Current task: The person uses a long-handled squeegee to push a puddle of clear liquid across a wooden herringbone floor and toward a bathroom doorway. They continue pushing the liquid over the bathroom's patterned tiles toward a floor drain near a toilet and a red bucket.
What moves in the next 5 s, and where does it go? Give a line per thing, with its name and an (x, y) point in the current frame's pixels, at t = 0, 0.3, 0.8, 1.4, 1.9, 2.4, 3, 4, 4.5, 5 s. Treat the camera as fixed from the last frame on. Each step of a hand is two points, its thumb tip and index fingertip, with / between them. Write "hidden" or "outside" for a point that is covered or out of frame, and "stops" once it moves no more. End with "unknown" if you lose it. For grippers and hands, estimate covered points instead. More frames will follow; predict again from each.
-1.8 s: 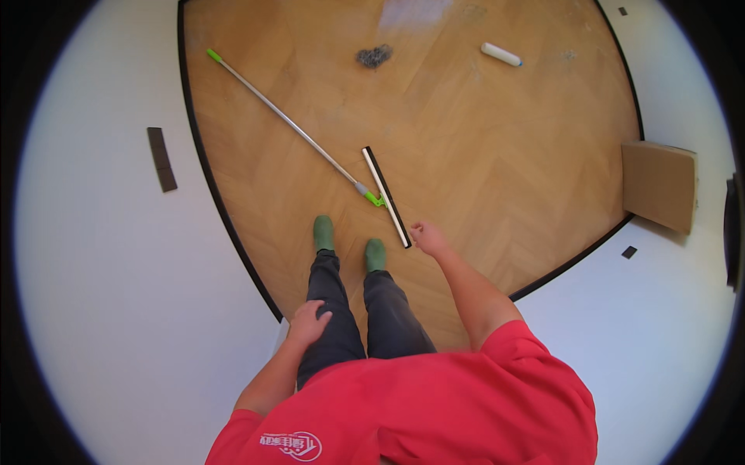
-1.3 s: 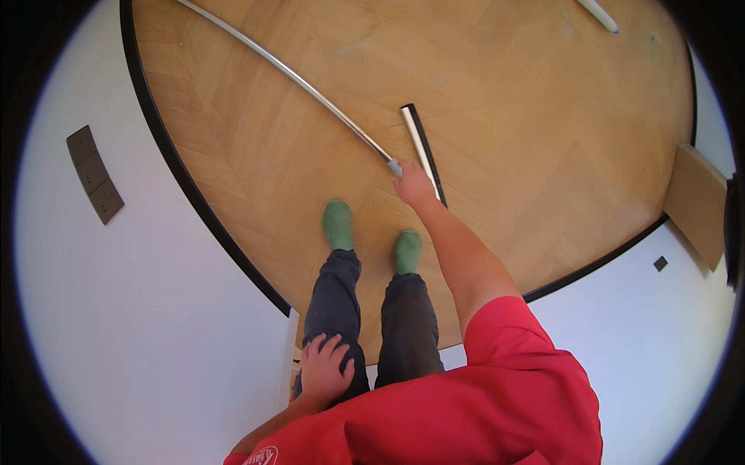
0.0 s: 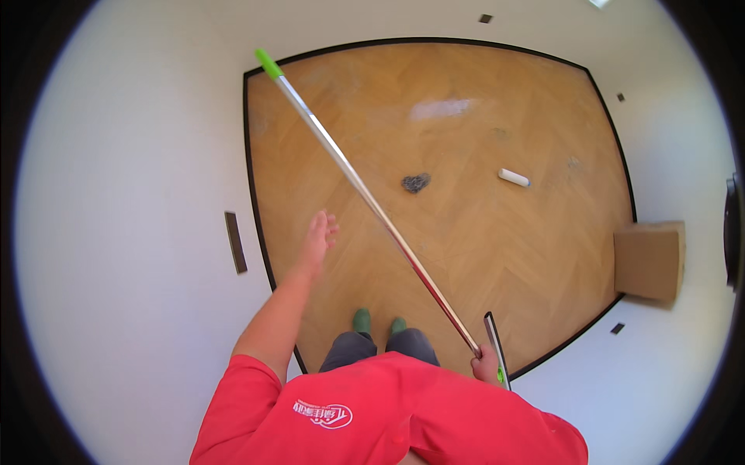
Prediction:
long-handled squeegee with green grip: (390, 227) (483, 254) (420, 126) (459, 71) (476, 43) (491, 4) (541, 32) (627, 78) (638, 89) (634, 96)
small crumpled grey rag: (573, 165) (573, 165) (573, 165) (573, 165) (573, 165) (573, 165) (573, 165) (573, 165) (573, 165) (667, 117)
left hand: (320, 213)/(328, 213) (285, 124)/(325, 126) outside/(324, 12) outside outside outside (603, 9)/(606, 10) (639, 27)/(639, 33) (651, 55)/(646, 53) (673, 62)/(668, 57)
right hand: (475, 357)/(478, 355) (470, 343)/(470, 341) (428, 146)/(432, 140) (453, 134)/(454, 130) (477, 50)/(482, 46) (480, 13)/(481, 12) (525, 39)/(526, 38) (597, 99)/(598, 100) (617, 103)/(615, 106) (642, 97)/(641, 99)

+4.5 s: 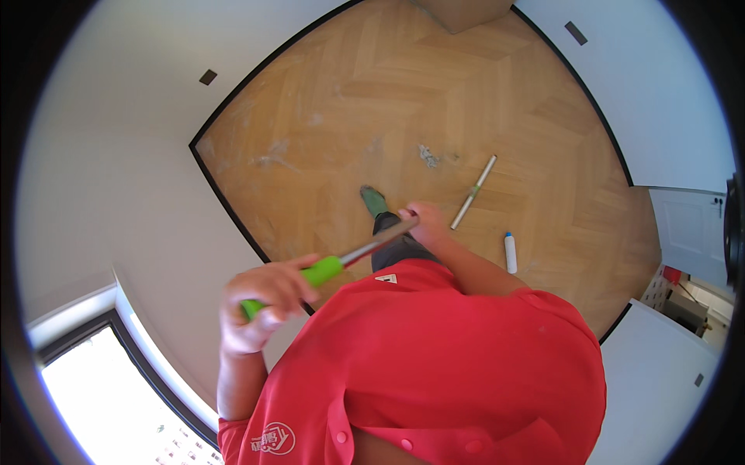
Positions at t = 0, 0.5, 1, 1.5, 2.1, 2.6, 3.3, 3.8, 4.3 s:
long-handled squeegee with green grip: (403, 227) (295, 82) (323, 86) (214, 57) (225, 27) (184, 70) (188, 69) (156, 122) (162, 133)
small crumpled grey rag: (428, 156) (359, 38) (347, 110) stops
left hand: (284, 314)/(284, 317) (103, 101)/(106, 140) (192, 88)/(188, 93) (103, 85)/(108, 103) (146, 51)/(146, 62) (89, 96)/(89, 107) (110, 103)/(116, 107) (101, 142)/(113, 142) (111, 156)/(118, 145)
right hand: (401, 212)/(411, 217) (294, 111)/(305, 115) (355, 119)/(360, 121) (245, 84)/(251, 82) (256, 53)/(261, 47) (215, 99)/(214, 97) (228, 89)/(226, 85) (187, 141)/(183, 138) (200, 145)/(195, 144)

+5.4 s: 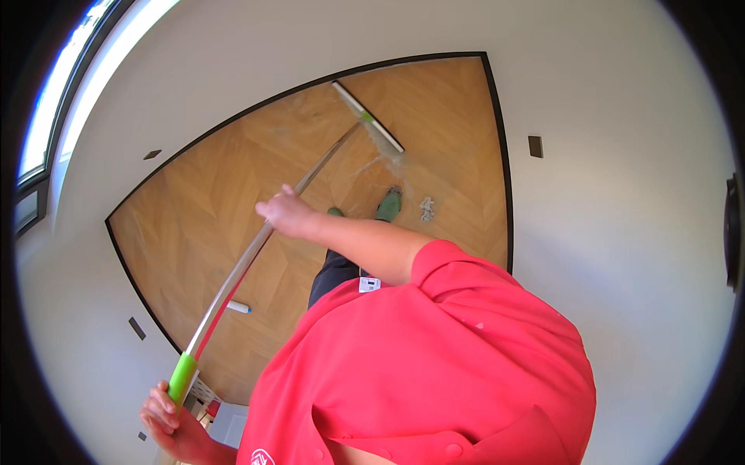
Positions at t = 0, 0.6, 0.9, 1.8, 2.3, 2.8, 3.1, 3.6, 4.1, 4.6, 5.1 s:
long-handled squeegee with green grip: (268, 228) (340, 178) (355, 168) (360, 163) (372, 216) (330, 179) (200, 193) (148, 272) (179, 277) (312, 238) (303, 277)
left hand: (144, 413)/(169, 432) (227, 329)/(245, 340) (236, 308)/(251, 321) (219, 300)/(237, 314) (163, 294)/(184, 317) (158, 288)/(175, 309) (104, 292)/(117, 310) (104, 383)/(118, 395) (127, 386)/(136, 399) (157, 301)/(169, 325) (202, 384)/(193, 378)
right hand: (273, 216)/(270, 217) (341, 173)/(341, 173) (360, 165)/(361, 163) (362, 162)/(361, 158) (373, 212)/(374, 208) (364, 157)/(366, 156) (262, 175)/(257, 172) (172, 260)/(171, 260) (199, 268)/(196, 264) (346, 218)/(348, 213) (347, 231)/(349, 229)

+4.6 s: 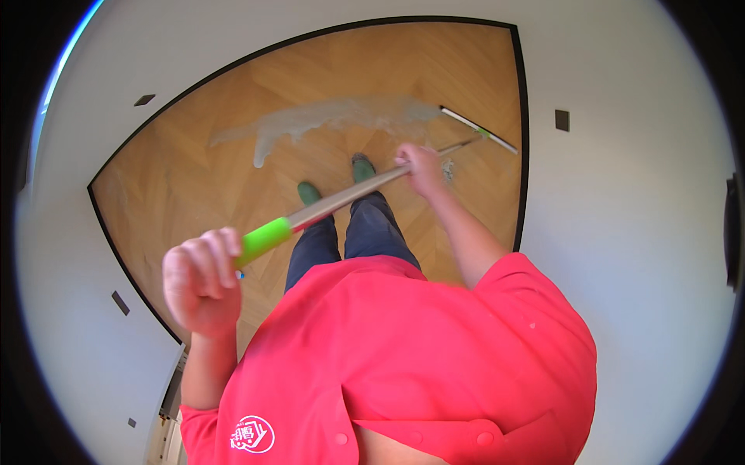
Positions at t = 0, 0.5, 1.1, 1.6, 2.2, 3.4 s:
long-handled squeegee with green grip: (396, 173) (387, 219) (189, 326) (205, 335) (383, 293) (229, 375)
small crumpled grey rag: (448, 171) (448, 171) (448, 171) (448, 171) (448, 171) (284, 205)
left hand: (183, 259)/(202, 299) (273, 389)/(248, 380) (182, 456)/(191, 454) (193, 444)/(206, 450) (257, 384)/(270, 395) (216, 462)/(219, 459)
right hand: (398, 163)/(402, 157) (400, 176)/(404, 174) (208, 292)/(205, 292) (220, 314)/(218, 313) (387, 247)/(391, 248) (241, 329)/(237, 331)

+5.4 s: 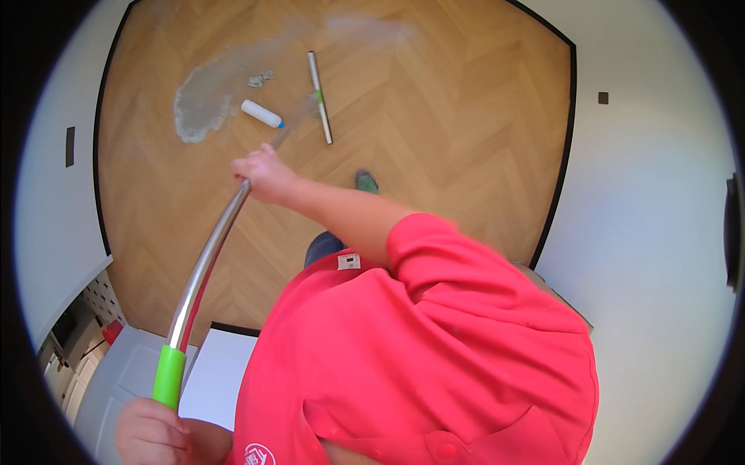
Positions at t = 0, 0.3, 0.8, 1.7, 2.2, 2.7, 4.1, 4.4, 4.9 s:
long-handled squeegee with green grip: (244, 188) (223, 201) (423, 202) (226, 187) (138, 225) (107, 264) (139, 69) (98, 143) (99, 190)
white bottle with blue cap: (262, 114) (262, 114) (262, 114) (262, 114) (262, 114) (209, 157) (204, 196) stops
small crumpled grey rag: (260, 79) (260, 79) (260, 79) (260, 79) (260, 79) (88, 192) (150, 185) stops
left hand: outside/(173, 461) outside/(179, 464) (306, 315)/(283, 315) outside/(182, 464) (95, 383)/(100, 387) (85, 409)/(96, 416) (39, 182)/(41, 203) unknown
right hand: (251, 177)/(250, 175) (225, 200)/(222, 196) (405, 197)/(408, 195) (245, 180)/(240, 177) (187, 201)/(184, 199) (145, 248)/(142, 249) (192, 76)/(190, 76) (139, 151)/(137, 151) (152, 186)/(146, 188)

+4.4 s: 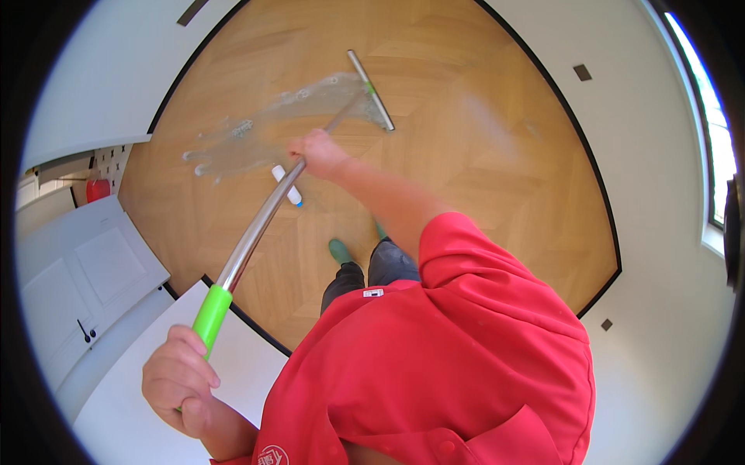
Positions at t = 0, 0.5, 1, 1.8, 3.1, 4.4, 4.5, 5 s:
long-handled squeegee with green grip: (297, 170) (269, 235) (419, 219) (610, 117) (514, 4) outside outside outside
left hand: (197, 399)/(198, 403) (182, 428)/(201, 437) (265, 354)/(258, 351) (644, 105)/(641, 94) outside unknown
right hand: (301, 160)/(300, 159) (294, 212)/(286, 210) (414, 197)/(416, 194) (566, 113)/(569, 114) (479, 18)/(477, 12) (436, 13)/(437, 11) (410, 18)/(409, 15) (446, 28)/(446, 27)

